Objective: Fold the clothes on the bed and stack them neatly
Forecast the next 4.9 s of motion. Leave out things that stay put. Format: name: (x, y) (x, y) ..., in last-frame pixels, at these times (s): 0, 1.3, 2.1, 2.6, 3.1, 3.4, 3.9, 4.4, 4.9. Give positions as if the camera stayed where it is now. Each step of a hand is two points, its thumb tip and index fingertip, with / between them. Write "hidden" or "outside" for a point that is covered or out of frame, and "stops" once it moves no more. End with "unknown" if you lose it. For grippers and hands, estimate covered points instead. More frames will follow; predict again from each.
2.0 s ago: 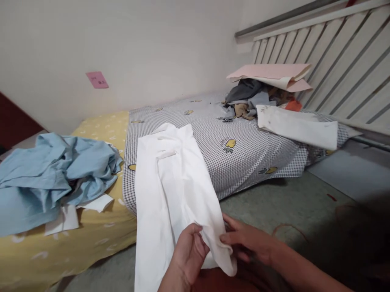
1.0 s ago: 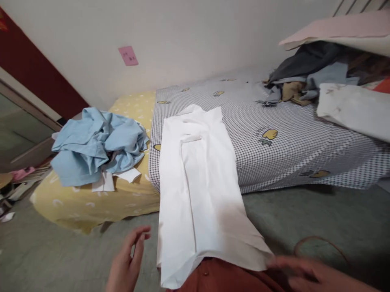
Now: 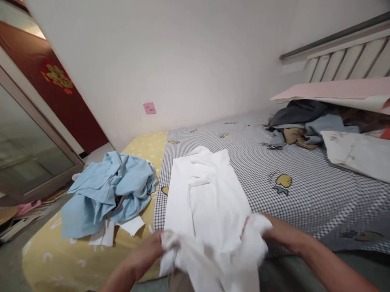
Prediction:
white collared shirt: (208, 215) (213, 204) (212, 214) (211, 220) (209, 207) (209, 207) (213, 197) (207, 172) (207, 172)
left hand: (178, 241)/(179, 245) (149, 253)/(160, 253) unknown
right hand: (247, 233)/(240, 231) (252, 239)/(248, 237) unknown

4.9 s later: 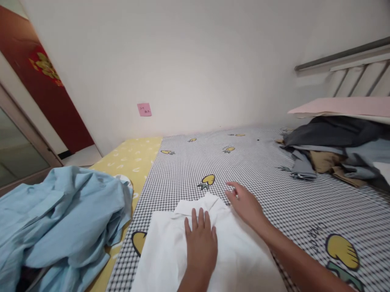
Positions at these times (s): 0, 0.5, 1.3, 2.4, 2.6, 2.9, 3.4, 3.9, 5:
white collared shirt: (219, 251) (215, 256) (198, 241) (208, 270) (207, 277) (209, 291) (209, 284) outside outside
left hand: (212, 229)/(209, 214) (209, 221)/(213, 225) (194, 207)/(192, 201) (188, 239)/(191, 244) (186, 244)/(190, 247) (190, 245)/(195, 251) (185, 254)/(192, 263) (186, 265)/(186, 246) (179, 276)/(195, 273)
right hand: (226, 192)/(225, 188) (221, 200)/(222, 203) (209, 237)/(207, 218) (227, 218)/(228, 217) (223, 216)/(224, 210) (223, 227)/(226, 208) (224, 221)/(223, 223) (226, 217)/(227, 230) (236, 253)/(225, 241)

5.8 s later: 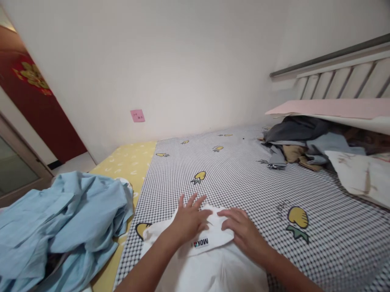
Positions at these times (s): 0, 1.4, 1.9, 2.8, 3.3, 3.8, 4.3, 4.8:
white collared shirt: (208, 261) (198, 246) (198, 246) (201, 280) (201, 237) stops
left hand: (203, 220)/(208, 212) (183, 208)/(184, 196) outside outside (154, 225)/(165, 231) (148, 232)/(145, 216) (179, 221)/(179, 208) (181, 221)/(179, 208)
right hand: (232, 230)/(223, 232) (204, 207)/(201, 197) outside/(275, 275) outside (236, 204)/(226, 210) (244, 200)/(252, 185) (200, 211)/(199, 200) (253, 244)/(246, 225)

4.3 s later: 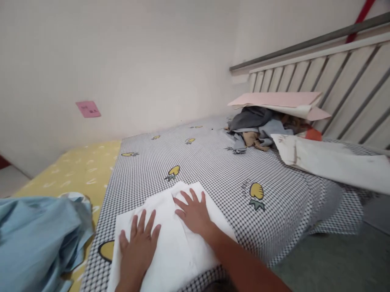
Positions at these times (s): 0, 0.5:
right hand: (175, 211)/(173, 199) (226, 227)/(219, 212)

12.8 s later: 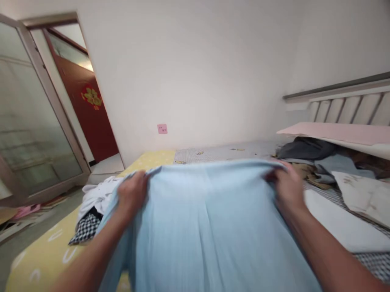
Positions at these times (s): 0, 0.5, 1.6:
light blue shirt: (210, 227) (203, 215) (190, 205)
left hand: (149, 174)/(147, 172) (157, 243)/(163, 236) (189, 234)/(193, 229)
right hand: (274, 167)/(273, 160) (260, 241)/(255, 236) (253, 182)/(248, 184)

